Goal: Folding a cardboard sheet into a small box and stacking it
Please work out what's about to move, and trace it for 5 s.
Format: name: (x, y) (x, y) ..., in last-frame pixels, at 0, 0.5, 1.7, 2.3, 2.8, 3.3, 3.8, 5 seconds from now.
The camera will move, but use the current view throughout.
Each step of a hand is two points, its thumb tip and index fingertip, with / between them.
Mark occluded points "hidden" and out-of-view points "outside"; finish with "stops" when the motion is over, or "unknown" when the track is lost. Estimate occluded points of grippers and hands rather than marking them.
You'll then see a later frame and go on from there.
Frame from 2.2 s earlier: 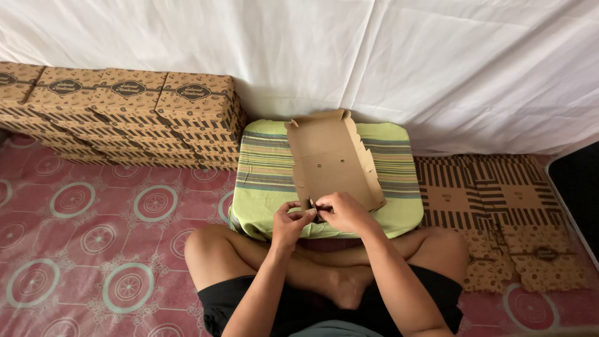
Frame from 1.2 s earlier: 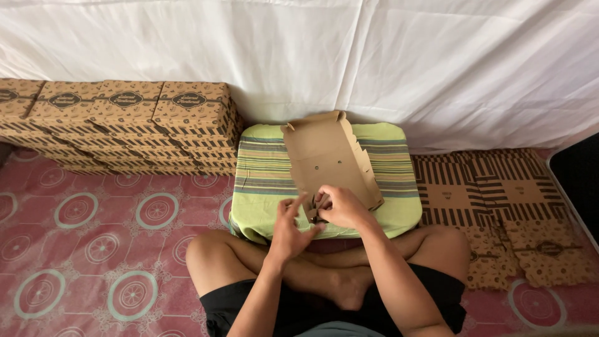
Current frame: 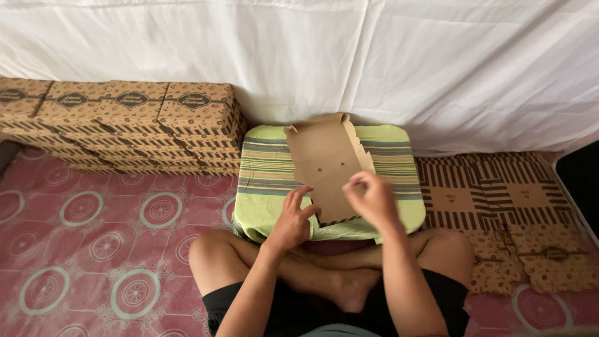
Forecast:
brown printed cardboard box: (330, 169) (328, 171) (329, 175) (329, 174) (329, 173) (330, 175) (328, 184) (299, 189)
left hand: (304, 218)/(318, 212) (304, 205)/(303, 214) (280, 174)/(279, 169) (316, 168)/(298, 162) (302, 162)/(309, 171) (307, 164)/(295, 163) (300, 182)/(299, 179) (333, 199)/(325, 206)
right hand: (347, 188)/(350, 183) (362, 210)/(370, 194) (369, 171)/(364, 167) (361, 151)/(349, 167) (351, 170)/(353, 169) (349, 172)/(359, 164) (354, 188)/(362, 184) (327, 208)/(331, 204)

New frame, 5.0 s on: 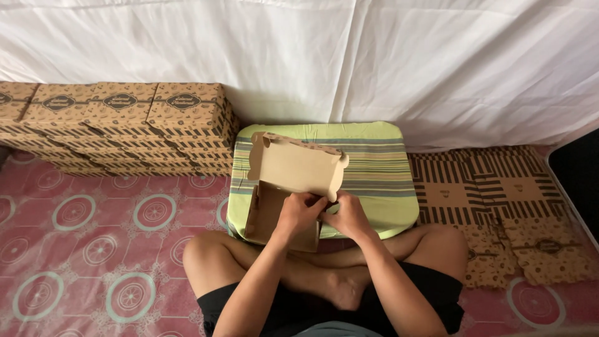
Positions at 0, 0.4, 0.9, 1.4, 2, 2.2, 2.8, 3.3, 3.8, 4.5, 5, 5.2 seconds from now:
brown printed cardboard box: (292, 190) (290, 188) (290, 192) (289, 187) (289, 189) (290, 190) (292, 190) (293, 192) (296, 189) (310, 190) (311, 188) (313, 185)
left hand: (326, 200)/(319, 207) (322, 204)/(318, 214) (325, 204)/(317, 214) (319, 198)/(318, 203) (319, 201)/(318, 203) (320, 201)/(319, 202) (322, 204)/(320, 203) (326, 204)/(322, 202) (328, 201)/(326, 202) (301, 199)/(298, 194) (284, 210)/(275, 200) (283, 209)/(274, 199)
right hand: (320, 209)/(324, 204) (323, 211)/(333, 192) (320, 221)/(324, 204) (333, 211)/(333, 193) (327, 207)/(334, 195) (326, 206)/(334, 195) (326, 205)/(333, 194) (328, 206)/(333, 197) (332, 203)/(337, 195) (344, 197)/(345, 191) (330, 189)/(337, 184) (285, 193)/(293, 186)

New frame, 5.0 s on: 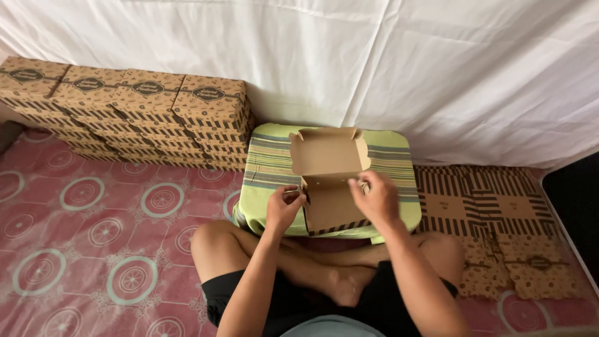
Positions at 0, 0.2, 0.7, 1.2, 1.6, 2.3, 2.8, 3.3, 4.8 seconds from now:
right hand: (352, 181)/(359, 177) (311, 181)/(318, 175) (312, 195)/(311, 184) (312, 192)/(313, 183) (313, 192)/(313, 183) (312, 193)/(312, 183) (311, 196)/(310, 184) stops

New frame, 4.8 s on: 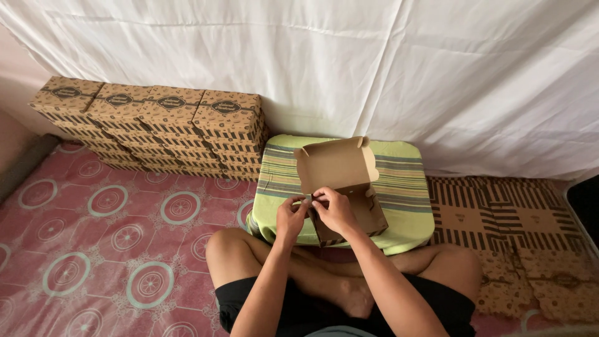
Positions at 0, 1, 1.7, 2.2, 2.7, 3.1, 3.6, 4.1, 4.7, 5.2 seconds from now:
left hand: (305, 201)/(303, 198) (316, 201)/(315, 198) (313, 200)/(314, 198) (312, 203)/(311, 201) (317, 203)/(313, 200) (317, 198)/(314, 196) (303, 199)/(302, 190) (320, 162)/(297, 146) (300, 162)/(304, 148) (297, 166)/(299, 155)
right hand: (314, 204)/(314, 196) (322, 202)/(331, 198) (320, 206)/(321, 201) (310, 214)/(316, 205) (330, 204)/(330, 187) (368, 190)/(382, 178) (365, 198)/(375, 187) (375, 153)/(389, 142) (367, 165)/(377, 149) (377, 169)/(383, 167)

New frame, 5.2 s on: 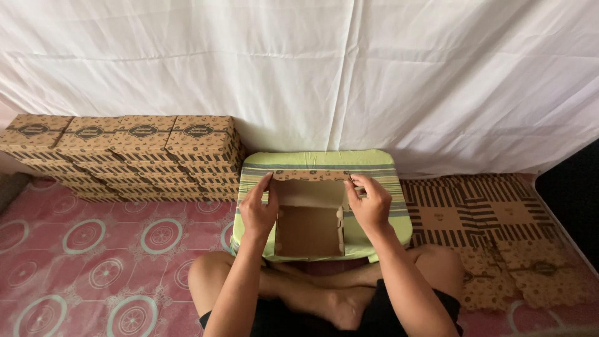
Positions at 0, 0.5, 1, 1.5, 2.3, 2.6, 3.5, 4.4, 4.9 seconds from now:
brown printed cardboard box: (310, 210) (301, 219) (294, 227) (294, 228) (293, 230) (294, 232) (294, 233) (293, 234) (298, 234)
left hand: (270, 185)/(270, 173) (321, 224)/(313, 218) (317, 223)/(314, 217) (318, 218)/(320, 221) (317, 221)/(322, 222) (322, 225)/(323, 225) (322, 223)/(321, 219) (318, 221)/(322, 219) (312, 215)/(311, 214)
right hand: (348, 180)/(353, 178) (330, 203)/(333, 191) (321, 221)/(318, 201) (327, 216)/(327, 194) (326, 219)/(329, 198) (327, 222)/(333, 199) (328, 219)/(336, 201) (323, 225)/(329, 209) (316, 223)/(322, 199)

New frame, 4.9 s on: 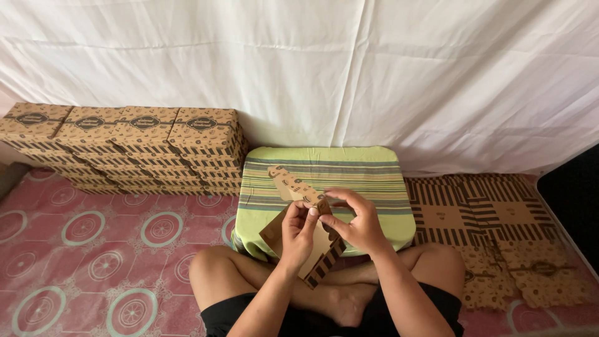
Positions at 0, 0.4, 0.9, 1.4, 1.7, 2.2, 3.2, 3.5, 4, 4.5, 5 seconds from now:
brown printed cardboard box: (301, 227) (300, 227) (302, 226) (304, 227) (314, 230) (331, 207) (332, 208) (337, 216) (341, 222) stops
left hand: (315, 209)/(315, 208) (319, 213)/(312, 218) (320, 208)/(315, 209) (331, 203)/(326, 205) (343, 225)/(348, 211) (301, 207)/(277, 189) (294, 193)/(291, 187) (304, 203)/(302, 195) (317, 210)/(306, 198) (313, 209)/(296, 194) (311, 209)/(295, 196)
right hand: (320, 217)/(326, 193) (316, 222)/(319, 198) outside/(345, 324) (353, 222)/(352, 201) (350, 201)/(352, 187) (367, 167)/(366, 162) (349, 194)/(351, 189) (313, 213)/(321, 202) (322, 206)/(323, 205) (320, 206)/(321, 205) (316, 207)/(317, 206)

